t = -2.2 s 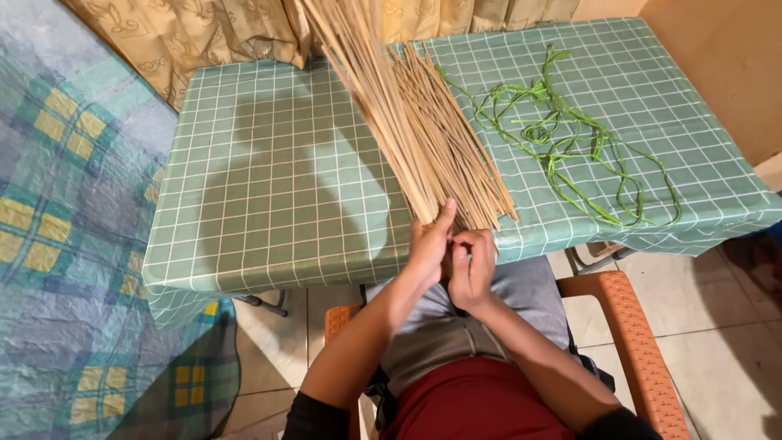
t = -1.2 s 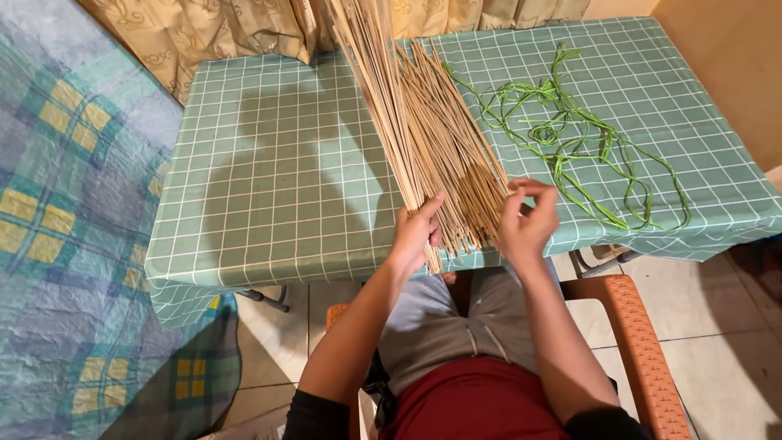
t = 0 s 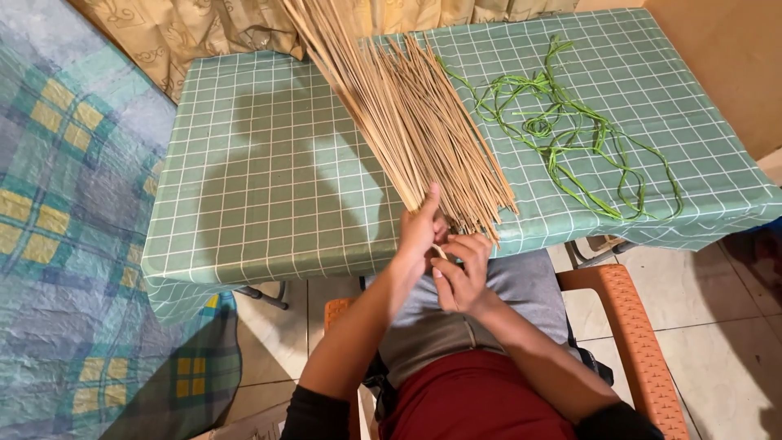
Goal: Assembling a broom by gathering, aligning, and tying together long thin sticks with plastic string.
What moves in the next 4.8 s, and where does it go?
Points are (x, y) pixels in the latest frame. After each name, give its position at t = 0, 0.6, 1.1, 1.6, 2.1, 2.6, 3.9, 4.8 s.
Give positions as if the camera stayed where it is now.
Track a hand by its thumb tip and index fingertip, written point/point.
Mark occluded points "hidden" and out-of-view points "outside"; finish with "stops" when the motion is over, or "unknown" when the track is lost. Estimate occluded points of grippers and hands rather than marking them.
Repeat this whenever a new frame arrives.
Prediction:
bundle of long thin sticks: (376, 116) (380, 117) (375, 116) (387, 114) (375, 117) (332, 117) (375, 98) (385, 105)
left hand: (436, 179)/(440, 220) (437, 176)/(429, 215) (430, 178)/(423, 211) (429, 175)/(436, 205) (437, 192)/(428, 200) (422, 179)/(424, 211) (442, 180)/(433, 206) (451, 175)/(437, 194)
right hand: (437, 266)/(434, 262) (461, 194)/(462, 191) (490, 200)/(493, 203) (466, 224)/(456, 219) (432, 243)/(436, 241) (461, 260)/(442, 243) (512, 165)/(515, 165) (455, 265)/(457, 254)

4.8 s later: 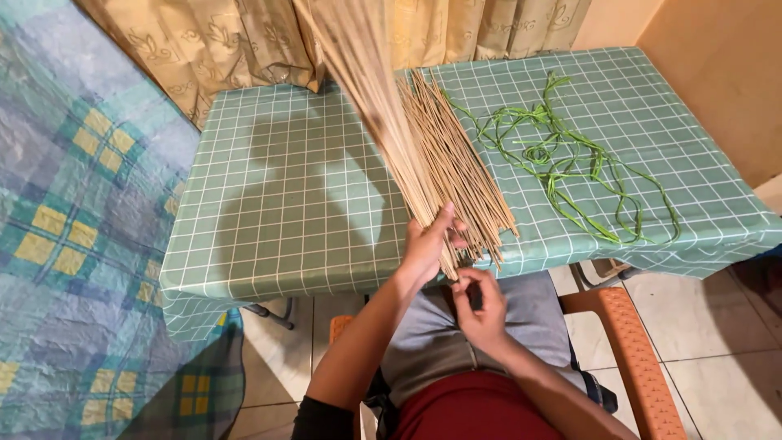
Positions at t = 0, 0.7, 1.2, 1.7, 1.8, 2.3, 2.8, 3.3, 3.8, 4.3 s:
bundle of long thin sticks: (391, 134) (373, 138) (378, 140) (382, 143) (383, 146) (370, 143) (341, 147) (355, 150) (346, 149) (363, 145)
left hand: (451, 198)/(439, 216) (435, 197)/(430, 221) (432, 201)/(423, 227) (428, 200)/(421, 226) (429, 198)/(423, 226) (432, 209)/(419, 220) (412, 188)/(413, 222) (431, 197)/(426, 231) (420, 198)/(412, 229) (430, 199)/(421, 217)
right hand: (457, 284)/(458, 274) (474, 207)/(472, 207) (485, 221)/(489, 224) (516, 205)/(515, 212) (494, 218)/(487, 219) (432, 263)/(435, 267) (460, 264)/(446, 261) (459, 235)/(456, 231) (486, 208)/(490, 210) (440, 266)/(434, 270)

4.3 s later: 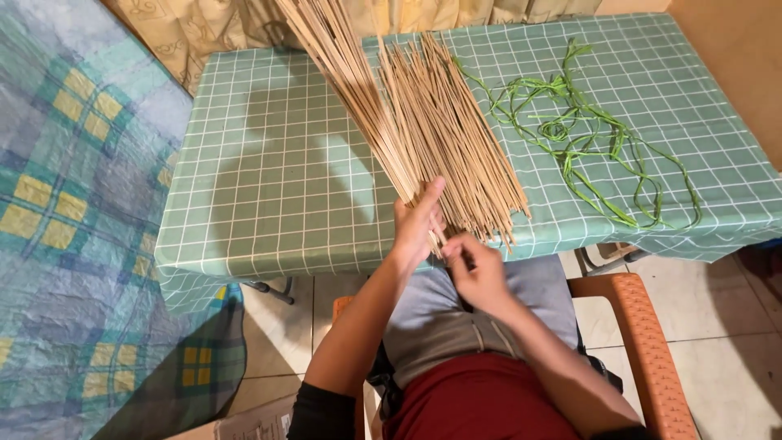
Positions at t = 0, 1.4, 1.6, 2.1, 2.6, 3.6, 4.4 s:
bundle of long thin sticks: (370, 116) (335, 123) (336, 119) (339, 122) (346, 127) (335, 123) (359, 120)
left hand: (442, 177)/(431, 196) (441, 191)/(418, 214) (440, 193)/(417, 213) (441, 194)/(419, 213) (440, 193)/(421, 212) (456, 197)/(434, 202) (443, 196)/(429, 200)
right hand: (448, 247)/(443, 252) (481, 185)/(486, 184) (493, 201)/(500, 202) (495, 205)/(501, 207) (526, 181)/(526, 184) (448, 237)/(441, 226) (505, 198)/(507, 202)

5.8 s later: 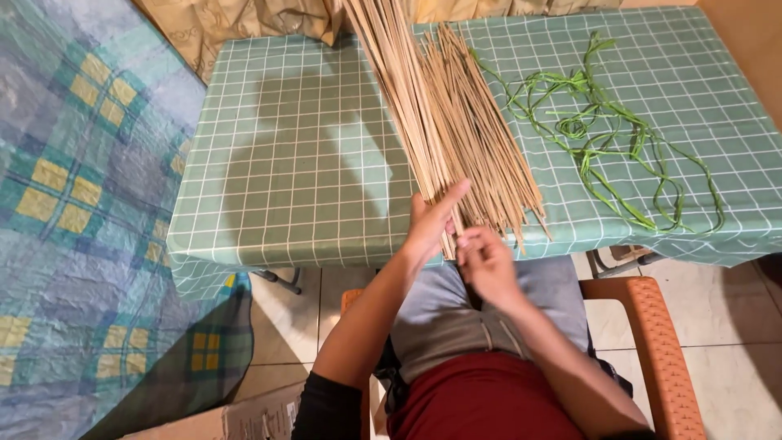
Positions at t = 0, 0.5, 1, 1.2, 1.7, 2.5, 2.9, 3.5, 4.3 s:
bundle of long thin sticks: (411, 116) (397, 119) (369, 121) (375, 122) (359, 116) (385, 114) (398, 115) (352, 123) (364, 130)
single thin stick: hidden hidden hidden hidden hidden (543, 98) (459, 142) hidden hidden
left hand: (467, 180)/(446, 196) (462, 187)/(458, 210) (453, 184)/(439, 211) (465, 196)/(451, 212) (452, 184)/(438, 209) (452, 179)/(438, 210) (450, 177)/(434, 197) (449, 180)/(435, 195) (474, 199)/(447, 216)
right hand: (467, 237)/(462, 237) (455, 247)/(459, 255) (474, 276)/(465, 251) (469, 254)/(457, 238) (507, 197)/(520, 192) (557, 188)/(560, 169) (487, 226)/(480, 221) (463, 231)/(464, 226) (493, 239)/(468, 226)

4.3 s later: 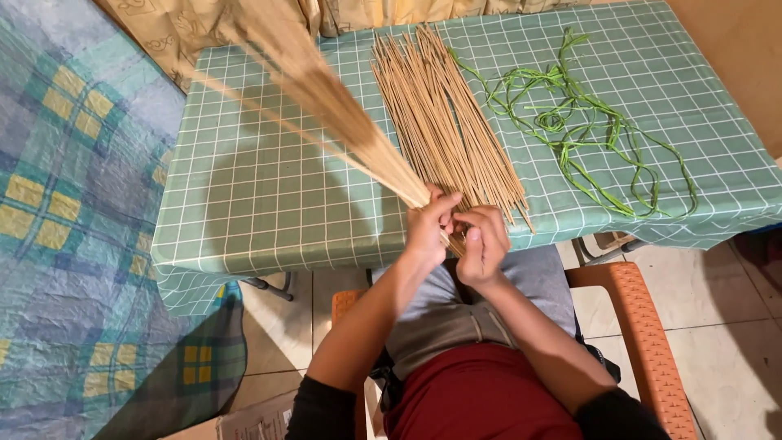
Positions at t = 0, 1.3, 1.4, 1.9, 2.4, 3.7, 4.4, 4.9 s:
bundle of long thin sticks: (347, 125) (343, 114) (347, 110) (341, 119) (317, 183) (344, 207) (329, 210) (295, 217)
green plastic string: (561, 127) (610, 127) (625, 118) (500, 207) (495, 229) (480, 225) (488, 213) (486, 215)
left hand: (460, 190)/(434, 208) (444, 192)/(423, 206) (436, 177)/(426, 204) (482, 187)/(476, 194) (472, 214)/(473, 215) (452, 199)/(464, 198) (465, 221)/(478, 217) (469, 220)/(478, 214)
right hand: (479, 228)/(454, 217) (602, 147)/(608, 151) (613, 143)/(610, 144) (478, 258)/(505, 219) (479, 251)/(492, 234) (482, 243)/(479, 266) (498, 200)/(492, 196) (509, 199)/(503, 196)

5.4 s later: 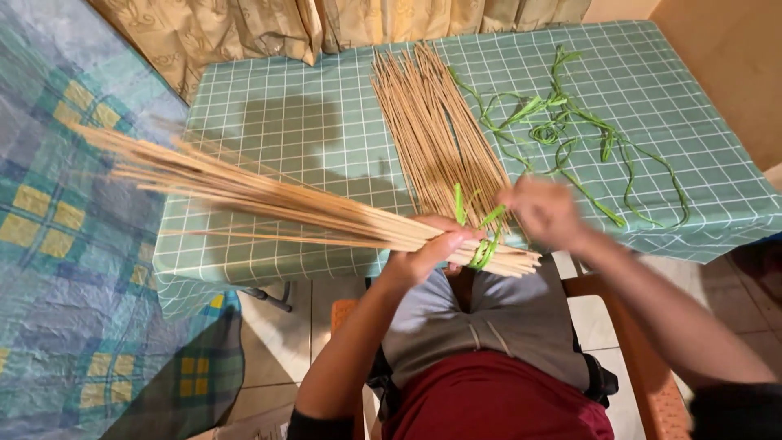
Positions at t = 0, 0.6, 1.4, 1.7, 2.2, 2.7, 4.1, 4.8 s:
bundle of long thin sticks: (312, 208) (312, 251) (297, 217) (316, 220) (313, 215) (320, 211) (290, 213) (251, 215)
green plastic string: (485, 238) (506, 240) (493, 247) (468, 230) (458, 225) (465, 242) (447, 202) (447, 211)
left hand: (459, 237)/(468, 234) (484, 251)/(491, 240) (475, 249)/(480, 243) (447, 216)/(460, 214) (433, 213)/(443, 211) (451, 232)/(464, 233) (442, 202)/(437, 195) (461, 220)/(455, 210)
right hand: (510, 201)/(504, 203) (499, 256)/(493, 262) (517, 217)/(527, 229) (472, 293)/(466, 286) (472, 273)/(460, 276) (481, 253)/(468, 252) (448, 211)/(466, 196) (454, 212)/(471, 200)

